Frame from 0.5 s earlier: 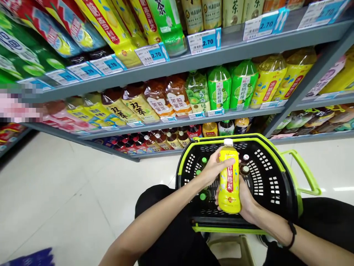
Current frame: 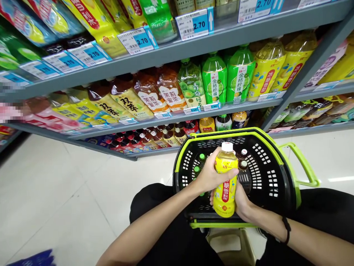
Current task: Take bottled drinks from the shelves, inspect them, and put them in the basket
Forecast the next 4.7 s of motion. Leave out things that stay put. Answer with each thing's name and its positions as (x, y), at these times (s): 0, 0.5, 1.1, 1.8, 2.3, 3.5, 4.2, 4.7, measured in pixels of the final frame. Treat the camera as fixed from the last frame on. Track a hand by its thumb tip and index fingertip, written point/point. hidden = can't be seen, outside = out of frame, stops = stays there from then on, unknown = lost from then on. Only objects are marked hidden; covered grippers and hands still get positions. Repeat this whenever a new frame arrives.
yellow pear drink bottle with white cap: (225, 182) (226, 175) (228, 195) (227, 179) (225, 187) (228, 186) (226, 180) (228, 192)
left hand: (240, 172)/(233, 156) (235, 163)/(231, 152) (236, 168)/(237, 167) (236, 165)/(231, 154) (235, 165)/(232, 161) (241, 175)/(237, 160) (239, 171)/(234, 155) (236, 183)/(232, 162)
right hand: (227, 171)/(213, 188) (229, 166)/(217, 169) (222, 176)/(221, 218) (229, 168)/(222, 178) (223, 174)/(215, 184) (226, 174)/(220, 198) (227, 171)/(221, 179) (222, 180)/(218, 207)

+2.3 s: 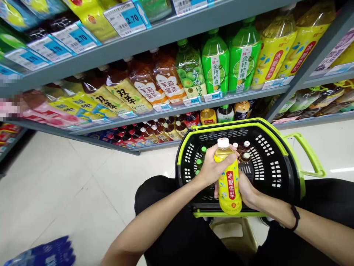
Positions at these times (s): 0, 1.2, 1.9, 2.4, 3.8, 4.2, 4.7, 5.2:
left hand: (239, 155)/(235, 152) (246, 166)/(241, 150) (243, 161)/(237, 146) (240, 173)/(236, 152) (237, 156)/(235, 153) (237, 158)/(235, 161) (238, 158)/(234, 147) (243, 174)/(237, 143)
right hand: (225, 165)/(218, 176) (229, 165)/(223, 189) (230, 162)/(224, 171) (225, 171)/(221, 197) (226, 177)/(217, 187) (222, 174)/(212, 193) (229, 170)/(217, 174) (226, 167)/(216, 170)

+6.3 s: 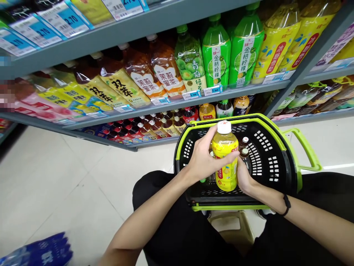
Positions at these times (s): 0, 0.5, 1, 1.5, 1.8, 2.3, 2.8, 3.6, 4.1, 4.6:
yellow pear drink bottle with white cap: (226, 157) (231, 167) (224, 160) (230, 165) (227, 167) (228, 162) (230, 168) (232, 170) stops
left hand: (239, 158)/(230, 127) (239, 165)/(235, 130) (235, 153)/(224, 126) (240, 169)/(231, 130) (240, 164)/(229, 131) (242, 161)/(227, 127) (246, 170)/(231, 127) (244, 182)/(233, 135) (243, 187)/(233, 139) (244, 184)/(236, 138)
right hand: (229, 153)/(218, 154) (230, 159)/(217, 176) (228, 154)/(216, 160) (229, 156)/(216, 165) (227, 159)/(214, 163) (230, 157)/(220, 161) (229, 163)/(216, 167) (228, 164)/(220, 171) unknown

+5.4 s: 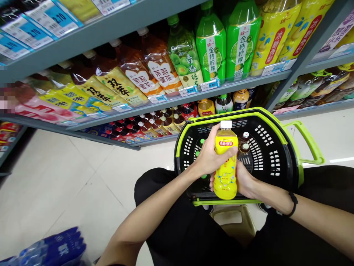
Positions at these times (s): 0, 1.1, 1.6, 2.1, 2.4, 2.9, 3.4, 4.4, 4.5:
yellow pear drink bottle with white cap: (226, 162) (227, 151) (229, 157) (228, 154) (227, 153) (228, 155) (229, 158) (230, 155) (230, 155)
left hand: (237, 149)/(226, 125) (216, 127)/(223, 122) (216, 129)/(221, 126) (224, 131)/(222, 125) (224, 130)/(221, 125) (224, 130)/(221, 125) (226, 130)/(229, 129) (233, 140)/(228, 126) (232, 139)/(226, 126)
right hand: (226, 158)/(214, 172) (232, 152)/(219, 155) (229, 155)/(217, 170) (228, 152)/(218, 153) (233, 147)/(221, 148) (232, 148)/(219, 149) (232, 152)/(220, 154) (232, 149)/(225, 151) (231, 149)/(224, 151)

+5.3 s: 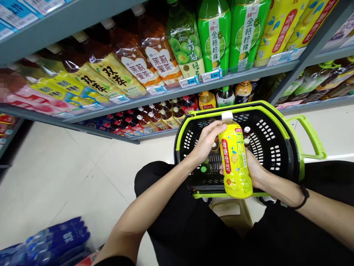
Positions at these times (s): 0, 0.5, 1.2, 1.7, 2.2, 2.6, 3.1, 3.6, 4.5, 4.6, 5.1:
yellow pear drink bottle with white cap: (234, 157) (231, 153) (233, 161) (225, 154) (228, 153) (227, 154) (228, 155) (230, 153) (232, 150) (232, 150) (226, 144)
left hand: (229, 126)/(233, 127) (237, 132)/(232, 127) (238, 131)/(240, 135) (232, 131)/(229, 133) (221, 118)/(228, 126) (235, 132)/(233, 129) (231, 127)/(230, 131) (229, 126)/(231, 130) (223, 121)/(226, 126) (226, 123)/(227, 128) (224, 122)/(217, 119)
right hand: (232, 148)/(225, 154) (232, 144)/(226, 144) (237, 145)/(223, 155) (230, 148)/(220, 148) (232, 144)/(216, 149) (233, 148)/(222, 152) (229, 147)/(222, 153) (230, 145)/(219, 153) (233, 143)/(219, 147) (232, 144)/(218, 146) (232, 137)/(218, 139)

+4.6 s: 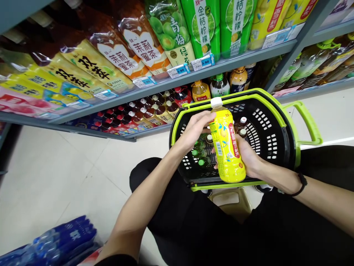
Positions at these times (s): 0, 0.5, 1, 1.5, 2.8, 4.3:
yellow pear drink bottle with white cap: (227, 142) (221, 135) (228, 141) (229, 144) (227, 149) (225, 140)
left hand: (218, 113)/(221, 119) (217, 112)/(210, 109) (221, 115)/(222, 121) (226, 129)/(217, 119) (234, 138)/(230, 122) (233, 145)/(228, 130)
right hand: (227, 135)/(213, 139) (227, 128)/(213, 131) (232, 129)/(215, 135) (232, 132)/(216, 147) (231, 135)/(215, 143) (232, 124)/(226, 124)

